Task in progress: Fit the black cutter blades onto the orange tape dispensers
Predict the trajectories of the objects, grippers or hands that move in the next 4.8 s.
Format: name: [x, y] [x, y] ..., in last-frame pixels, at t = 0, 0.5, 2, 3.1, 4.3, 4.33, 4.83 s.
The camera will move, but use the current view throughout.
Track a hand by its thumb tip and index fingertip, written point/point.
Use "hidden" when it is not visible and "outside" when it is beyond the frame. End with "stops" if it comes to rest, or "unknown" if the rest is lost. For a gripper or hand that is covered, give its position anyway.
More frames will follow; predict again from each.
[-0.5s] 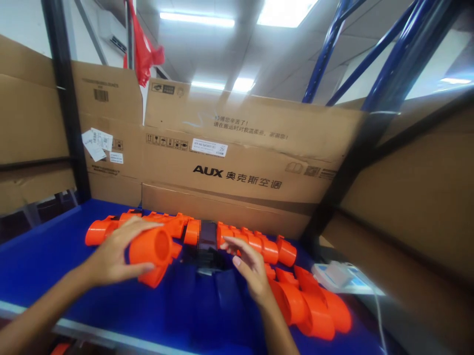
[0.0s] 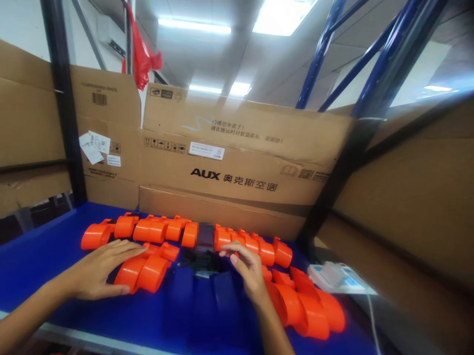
orange tape dispenser: [125, 226] [127, 225] [224, 277] [227, 271] [206, 274] [206, 274] [210, 277]
left hand: [127, 278]/[145, 250] [121, 235]/[134, 215] [211, 304]/[234, 276] [151, 228]/[164, 212] [209, 237]/[209, 230] [209, 237]/[209, 231] [213, 240]/[216, 234]
right hand: [231, 254]/[223, 249] [234, 250]/[226, 248] [227, 243]/[228, 230] [232, 238]/[230, 228] [219, 248]/[221, 257] [219, 248]/[221, 257] [220, 250]/[217, 255]

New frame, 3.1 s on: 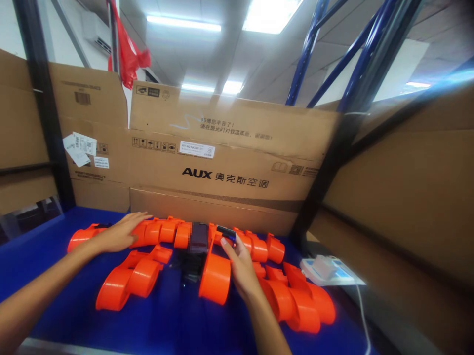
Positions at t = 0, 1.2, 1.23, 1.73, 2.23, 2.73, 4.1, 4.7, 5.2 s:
orange tape dispenser: [216, 271] [194, 274] [194, 274] [199, 277] [200, 278] [199, 276] [184, 270] [194, 279] [201, 288]
left hand: [141, 231]/[154, 214] [200, 237]/[201, 230] [200, 237]/[201, 231] [204, 240]/[207, 234] [204, 242]/[207, 235] [200, 238]/[203, 234] [185, 232]/[188, 239] [198, 238]/[198, 241] [208, 245]/[210, 245]
right hand: [222, 237]/[221, 227] [210, 248]/[212, 256] [210, 248]/[212, 257] [211, 249]/[209, 255] [212, 250]/[207, 254] [213, 247]/[208, 252] [214, 273]/[210, 274] [215, 251]/[215, 238] [217, 254]/[216, 234]

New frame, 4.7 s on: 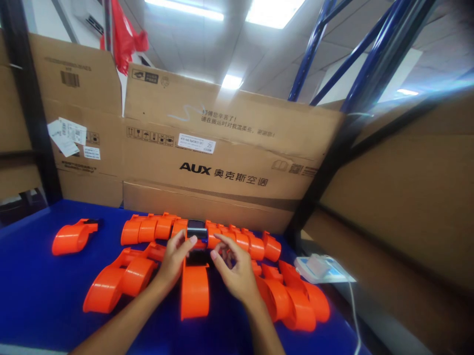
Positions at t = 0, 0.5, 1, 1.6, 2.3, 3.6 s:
orange tape dispenser: [194, 282] [201, 293] [198, 295] [194, 287] [200, 291] [190, 289]
left hand: [197, 236]/[196, 240] [207, 244]/[209, 243] [208, 243]/[206, 245] [201, 235]/[202, 240] [206, 241]/[204, 246] [194, 231]/[198, 246]
right hand: [213, 250]/[214, 236] [216, 253]/[215, 233] [214, 255]/[209, 237] [212, 253]/[206, 235] [214, 254]/[207, 238] [231, 248]/[229, 252]

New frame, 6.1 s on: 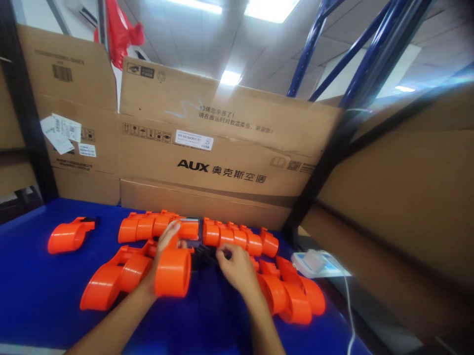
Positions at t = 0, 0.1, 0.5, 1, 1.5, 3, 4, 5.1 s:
orange tape dispenser: hidden hidden [181, 272] [181, 271] [188, 282] [159, 253] [181, 253] [151, 217]
thin metal cutter blade: hidden hidden [194, 223] [194, 223] [203, 232] [222, 234] hidden hidden
right hand: [221, 251]/[216, 256] [222, 250]/[217, 254] [222, 240]/[216, 235] [218, 251]/[209, 246] [214, 241]/[211, 230] [230, 233]/[228, 235] [204, 256]/[202, 244] [214, 253]/[214, 234]

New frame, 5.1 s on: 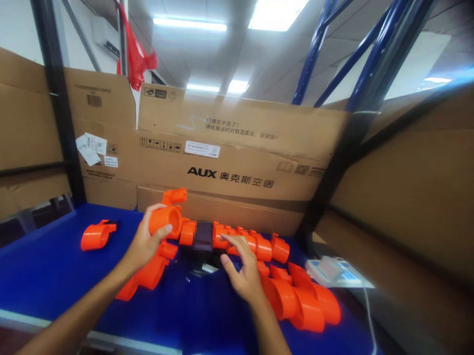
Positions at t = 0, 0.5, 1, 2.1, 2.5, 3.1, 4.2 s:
orange tape dispenser: [166, 217] [125, 227] [126, 237] stops
orange tape dispenser: [97, 236] [97, 236] [97, 238] [225, 268] [222, 264] [196, 249] [201, 253]
left hand: [170, 224]/[164, 205] [132, 236]/[130, 222] [103, 238]/[122, 214] [213, 303]/[239, 280] [204, 227]/[205, 224] [199, 226]/[202, 219] [205, 231]/[203, 225]
right hand: [222, 254]/[221, 236] [228, 247]/[223, 249] [230, 247]/[226, 252] [230, 242]/[234, 224] [229, 239]/[236, 222] [208, 228]/[211, 213] [217, 243]/[219, 250]

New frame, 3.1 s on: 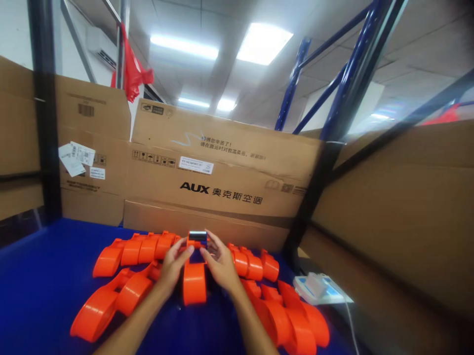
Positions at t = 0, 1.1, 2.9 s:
orange tape dispenser: [195, 276] [200, 279] [185, 266]
left hand: [193, 245]/[194, 237] [198, 251]/[196, 243] [183, 240]/[186, 250]
right hand: [202, 248]/[204, 231] [210, 264]/[212, 271] [203, 264]/[198, 256]

